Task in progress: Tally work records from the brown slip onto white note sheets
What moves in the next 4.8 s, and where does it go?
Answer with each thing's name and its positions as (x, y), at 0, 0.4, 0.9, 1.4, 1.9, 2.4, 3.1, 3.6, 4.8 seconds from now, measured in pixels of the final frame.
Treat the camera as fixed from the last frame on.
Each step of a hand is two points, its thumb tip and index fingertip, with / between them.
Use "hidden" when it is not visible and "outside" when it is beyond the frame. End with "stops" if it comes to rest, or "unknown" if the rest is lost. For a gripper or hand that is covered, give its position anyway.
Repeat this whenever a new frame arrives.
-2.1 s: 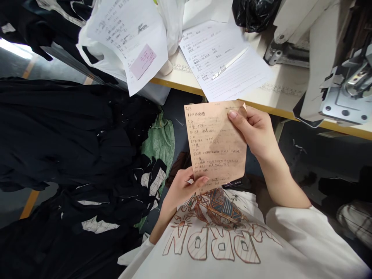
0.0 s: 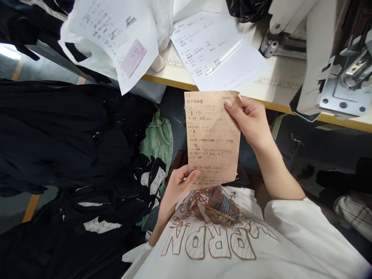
brown handwritten paper slip: (212, 139) (213, 138) (214, 134) (215, 131) (216, 132) (215, 134) (214, 129) (215, 130) (215, 126)
right hand: (228, 101)/(231, 116) (228, 98)/(235, 115) (231, 97)/(232, 111) (232, 91)/(236, 109) (233, 89)/(237, 107) (234, 89)/(235, 105) (233, 90)/(235, 107) (233, 87)/(243, 106) (234, 83)/(241, 103)

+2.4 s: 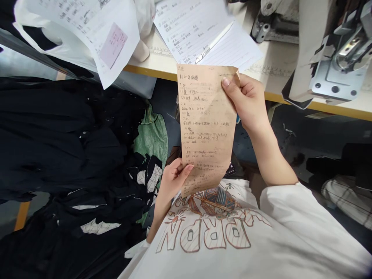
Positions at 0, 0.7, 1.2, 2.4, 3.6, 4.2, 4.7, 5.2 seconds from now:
brown handwritten paper slip: (207, 127) (206, 122) (207, 123) (207, 118) (200, 113) (168, 108) (140, 120) (146, 118)
black smartphone: (224, 170) (224, 170) (224, 170) (224, 170) (224, 170) (219, 157) (219, 153) (219, 153)
white pen: (214, 43) (214, 43) (214, 43) (214, 43) (214, 43) (214, 43) (214, 43) (222, 29)
white lined note sheet: (205, 36) (205, 36) (205, 36) (205, 36) (205, 36) (205, 36) (193, 29) (194, 28)
left hand: (192, 164)/(190, 170) (192, 164)/(190, 169) (195, 167)/(191, 169) (196, 166)/(195, 166) (188, 142)/(191, 138) (165, 138)/(165, 131) (143, 137)/(144, 134) (144, 134)/(146, 131)
right hand: (224, 76)/(226, 95) (223, 77)/(227, 97) (223, 74)/(235, 95) (224, 69)/(232, 92) (242, 91)/(229, 97) (216, 158)/(229, 139) (221, 85)/(199, 58) (216, 71)/(197, 53)

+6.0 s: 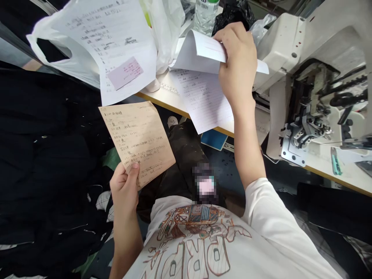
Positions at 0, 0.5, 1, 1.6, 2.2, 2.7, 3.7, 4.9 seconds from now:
brown handwritten paper slip: (139, 142) (138, 142) (135, 141) (149, 135) (167, 135) (169, 139) (176, 166) (158, 169)
black smartphone: (206, 185) (206, 185) (206, 185) (206, 185) (205, 183) (223, 178) (202, 162) (188, 166)
white lined note sheet: (208, 54) (207, 57) (206, 62) (201, 92) (208, 98) stops
left hand: (136, 161)/(137, 158) (135, 161)/(134, 156) (134, 161)/(133, 156) (139, 163)/(142, 157) (157, 169)/(159, 160) (161, 174)/(163, 162) (189, 176)/(188, 166) (172, 177)/(171, 163)
right hand: (230, 55)/(210, 45) (228, 60)/(205, 51) (222, 63)/(202, 53) (198, 126)/(201, 105) (196, 195)/(216, 177) (211, 191)/(229, 172) (191, 179)/(214, 154) outside

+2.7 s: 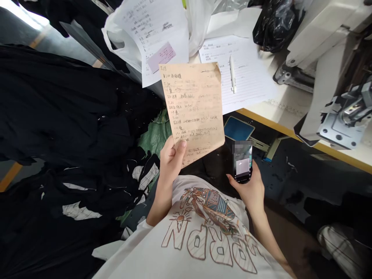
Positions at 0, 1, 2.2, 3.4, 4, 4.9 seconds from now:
brown handwritten paper slip: (193, 112) (197, 141) (182, 137) (191, 133) stops
black smartphone: (242, 163) (222, 137) (209, 137) (222, 128) (226, 128) (227, 127)
left hand: (184, 142)/(186, 134) (208, 149)/(208, 144) (193, 145)/(193, 135) (209, 141)/(204, 134) (205, 144)/(206, 143) (206, 143)/(206, 142)
right hand: (229, 174)/(250, 159) (210, 153)/(235, 133) (202, 202)/(221, 232) (223, 150)/(244, 115) (224, 152)/(255, 113) (232, 150)/(255, 113)

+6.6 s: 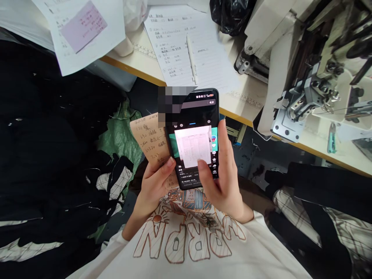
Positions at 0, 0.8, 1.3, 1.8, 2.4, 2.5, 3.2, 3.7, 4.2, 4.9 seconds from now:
right hand: (198, 165)/(223, 121) (207, 166)/(224, 123) (198, 166)/(225, 121) (196, 166)/(223, 121) (204, 166)/(225, 122) (210, 168)/(224, 123) (205, 168)/(226, 125) (198, 169)/(227, 123) (200, 167)/(227, 124) (225, 140)/(203, 127)

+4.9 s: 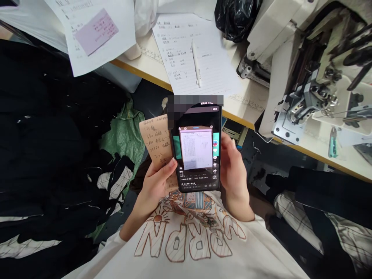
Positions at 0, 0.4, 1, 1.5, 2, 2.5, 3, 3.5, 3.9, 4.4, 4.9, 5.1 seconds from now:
brown handwritten paper slip: (159, 145) (177, 140) (179, 143) (176, 144) stops
black smartphone: (197, 146) (193, 156) (191, 155) stops
white pen: (196, 64) (196, 64) (196, 64) (211, 66) (225, 96) (230, 102) (221, 77) (217, 62) (212, 66) (211, 67) (215, 63) (214, 70)
white lined note sheet: (196, 59) (196, 59) (196, 59) (196, 59) (192, 64) (194, 54) (200, 22) outside outside outside (199, 0) (201, 2)
left hand: (176, 158)/(177, 154) (182, 157)/(183, 154) (184, 157)/(185, 154) (181, 154)/(181, 150) (179, 110)/(177, 93) (168, 82)/(179, 79) (167, 39)/(174, 38) (161, 13)/(159, 0) (155, 6)/outside (156, 8)/outside unknown
right hand: (227, 141)/(206, 128) (202, 113)/(187, 121) (195, 67)/(196, 53) (212, 60)/(206, 43) (217, 84)/(219, 86) (223, 91)/(217, 77) (200, 72)/(198, 71) (194, 68)/(199, 74) (190, 78)/(195, 80) (193, 76)/(197, 77) stops

